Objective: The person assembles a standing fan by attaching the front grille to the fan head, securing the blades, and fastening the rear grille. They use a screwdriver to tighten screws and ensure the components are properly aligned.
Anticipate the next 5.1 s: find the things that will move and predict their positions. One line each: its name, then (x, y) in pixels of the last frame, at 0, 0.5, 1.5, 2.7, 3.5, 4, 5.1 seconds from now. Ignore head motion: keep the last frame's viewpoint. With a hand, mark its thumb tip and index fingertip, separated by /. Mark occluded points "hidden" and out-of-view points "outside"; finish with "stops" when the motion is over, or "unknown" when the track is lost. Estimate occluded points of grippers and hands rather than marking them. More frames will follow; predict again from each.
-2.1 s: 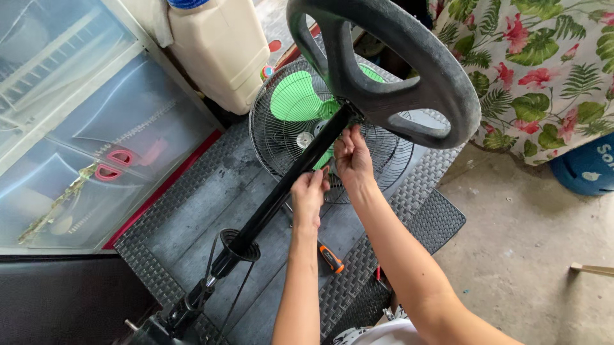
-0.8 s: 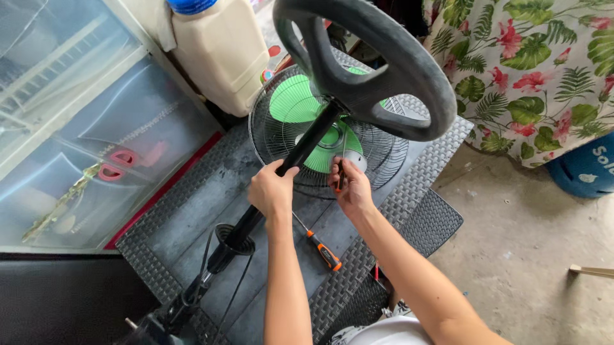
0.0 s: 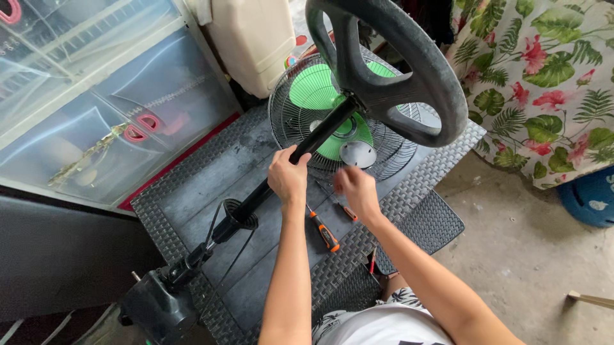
black fan stand with round base: (296, 159) (292, 166) (279, 162) (187, 221) (162, 250) (190, 235) (190, 241)
left hand: (308, 154)/(294, 146) (308, 169)/(306, 168) (226, 193)/(229, 192) (95, 203)/(62, 208) (107, 225)/(103, 243) (151, 193)/(140, 213) (177, 204)/(144, 206)
right hand: (338, 174)/(337, 179) (325, 131)/(319, 135) (441, 107)/(457, 107) (387, 199)/(383, 196) (301, 249)/(301, 251) (309, 241)/(314, 252) (266, 262)/(249, 240)

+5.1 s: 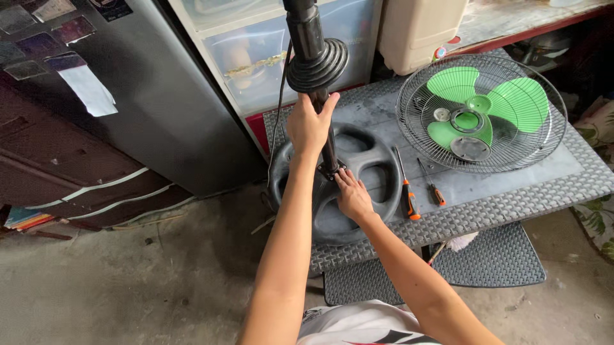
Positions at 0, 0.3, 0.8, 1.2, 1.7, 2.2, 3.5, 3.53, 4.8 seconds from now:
black fan stand with round base: (324, 129) (326, 125) (316, 117) stops
front wire fan grille: (480, 113) (480, 113) (480, 113) (480, 113) (480, 113) (480, 113) (480, 113) (480, 113) (454, 116)
left hand: (337, 94)/(312, 89) (337, 109)/(316, 98) (320, 163)/(321, 158) (345, 197)/(345, 183) (380, 197)/(379, 187) (400, 203)/(392, 183) (330, 177)/(326, 177) (331, 176)/(328, 175) (457, 188)/(460, 164)
right hand: (341, 198)/(337, 173) (343, 194)/(338, 171) (337, 182)/(338, 172) (345, 199)/(342, 193) (393, 195)/(395, 191) (414, 185)/(417, 182) (391, 204)/(396, 193) (393, 202)/(397, 191) (447, 193)/(447, 190)

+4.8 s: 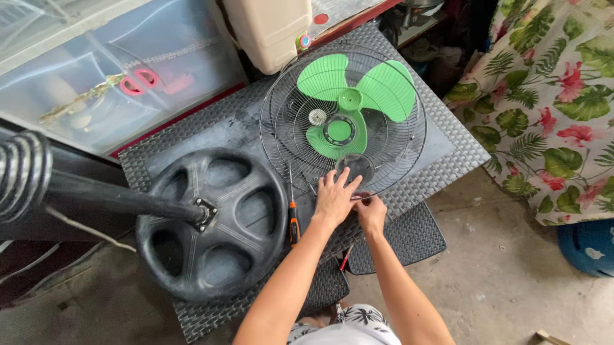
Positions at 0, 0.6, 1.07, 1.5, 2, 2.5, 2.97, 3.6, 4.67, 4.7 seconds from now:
front wire fan grille: (342, 123) (333, 135) (334, 132) (350, 122) (366, 86) (336, 141) (330, 153) (327, 162) (350, 127) (351, 126)
round black grille center cap: (355, 169) (355, 169) (350, 187) (354, 140) (335, 173) (341, 147) (331, 155) (327, 163) (335, 132) (336, 130)
left hand: (361, 203)/(360, 176) (329, 220)/(329, 205) (356, 206)/(330, 169) (345, 149)/(343, 165) (322, 192)/(319, 173) (308, 171)/(322, 153) (295, 178)/(303, 162) (300, 187)/(316, 168) (313, 144)/(310, 139) (314, 140)/(310, 139)
right hand: (358, 200)/(360, 195) (371, 196)/(368, 195) (379, 196)/(380, 188) (414, 163)/(410, 158) (428, 136)/(422, 137) (412, 173)/(402, 170) (407, 182)/(398, 179) (399, 165)/(420, 163) (351, 187)/(336, 148) (352, 184)/(340, 147)

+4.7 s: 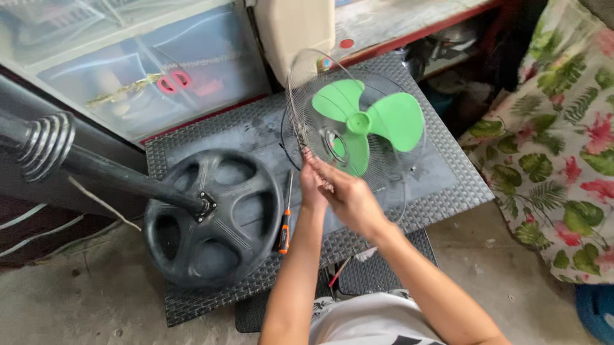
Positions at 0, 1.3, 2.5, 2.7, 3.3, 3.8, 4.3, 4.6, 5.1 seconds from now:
front wire fan grille: (336, 144) (349, 130) (337, 132) (335, 134) (312, 130) (337, 162) (338, 160) (338, 164) (338, 169)
round black grille center cap: (324, 147) (317, 147) (292, 158) (290, 158) (318, 130) (334, 165) stops
left hand: (305, 153)/(305, 152) (343, 168)/(320, 130) (309, 162)/(279, 143) (308, 164)/(284, 142) (280, 148)/(312, 138) (303, 194)/(327, 179) (303, 187)/(328, 176) (286, 176)/(323, 166) (291, 179)/(332, 172)
right hand: (320, 194)/(312, 160) (437, 173)/(439, 135) (408, 192)/(398, 150) (405, 192)/(398, 150) (342, 202)/(323, 182) (333, 237)/(314, 217) (338, 191)/(336, 170) (343, 192)/(338, 171) (339, 203)/(332, 173)

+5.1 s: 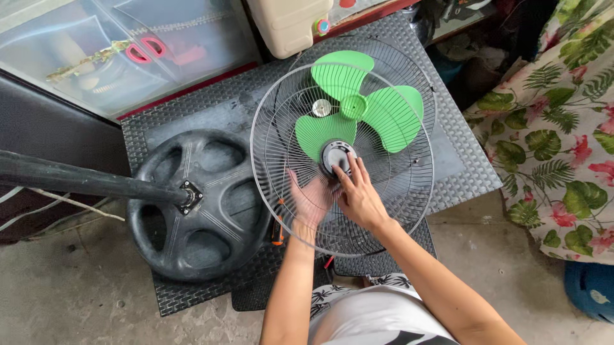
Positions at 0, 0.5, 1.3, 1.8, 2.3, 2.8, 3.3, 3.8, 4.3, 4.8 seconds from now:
front wire fan grille: (342, 159) (340, 162) (333, 154) (326, 155) (328, 158) (317, 162) (315, 175) (404, 154) (413, 171) (413, 191)
round black grille center cap: (338, 159) (339, 165) (334, 161) (327, 161) (326, 164) (319, 165) (312, 176) (379, 125) (380, 143) (371, 168)
left hand: (287, 170)/(335, 161) (294, 163)/(331, 155) (302, 168)/(317, 156) (297, 173)/(306, 169) (283, 172)/(299, 160) (267, 178)/(302, 169) (269, 184)/(301, 167) (376, 160)/(365, 130) (381, 165)/(363, 130) (375, 203)/(368, 167)
right hand: (341, 198)/(335, 165) (330, 190)/(354, 151) (312, 187)/(350, 142) (305, 191)/(347, 133) (298, 200)/(350, 137) (293, 194)/(339, 145) (313, 218)/(318, 169) (374, 168)/(378, 140) (418, 154)/(387, 135) (427, 149)/(370, 130)

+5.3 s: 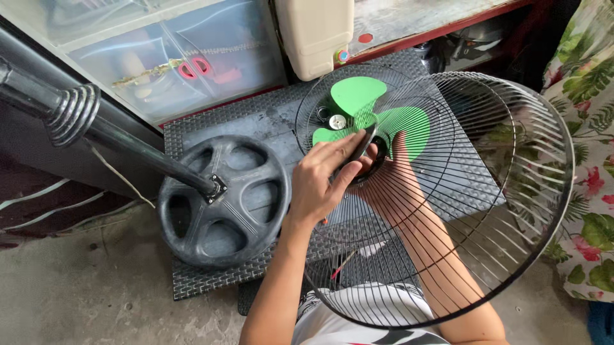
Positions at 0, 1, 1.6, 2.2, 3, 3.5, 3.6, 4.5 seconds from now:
front wire fan grille: (422, 192) (453, 181) (445, 190) (380, 162) (335, 181) (334, 179) (334, 178) (343, 176)
round black grille center cap: (360, 153) (373, 164) (376, 167) (348, 177) (332, 182) (333, 179) (332, 177) (342, 176)
left hand: (362, 163)/(360, 132) (372, 194)/(374, 161) (372, 199)/(383, 162) (326, 161)/(345, 147) (293, 194)/(323, 177) (291, 194)/(324, 180) (291, 193)/(323, 178) (351, 192)/(328, 155)
right hand: (409, 135)/(359, 137) (423, 138)/(367, 135) (425, 131)/(369, 129) (354, 152)/(363, 122) (334, 202)/(346, 173) (444, 164)/(440, 169) (437, 176)/(406, 179) (367, 186)/(342, 183)

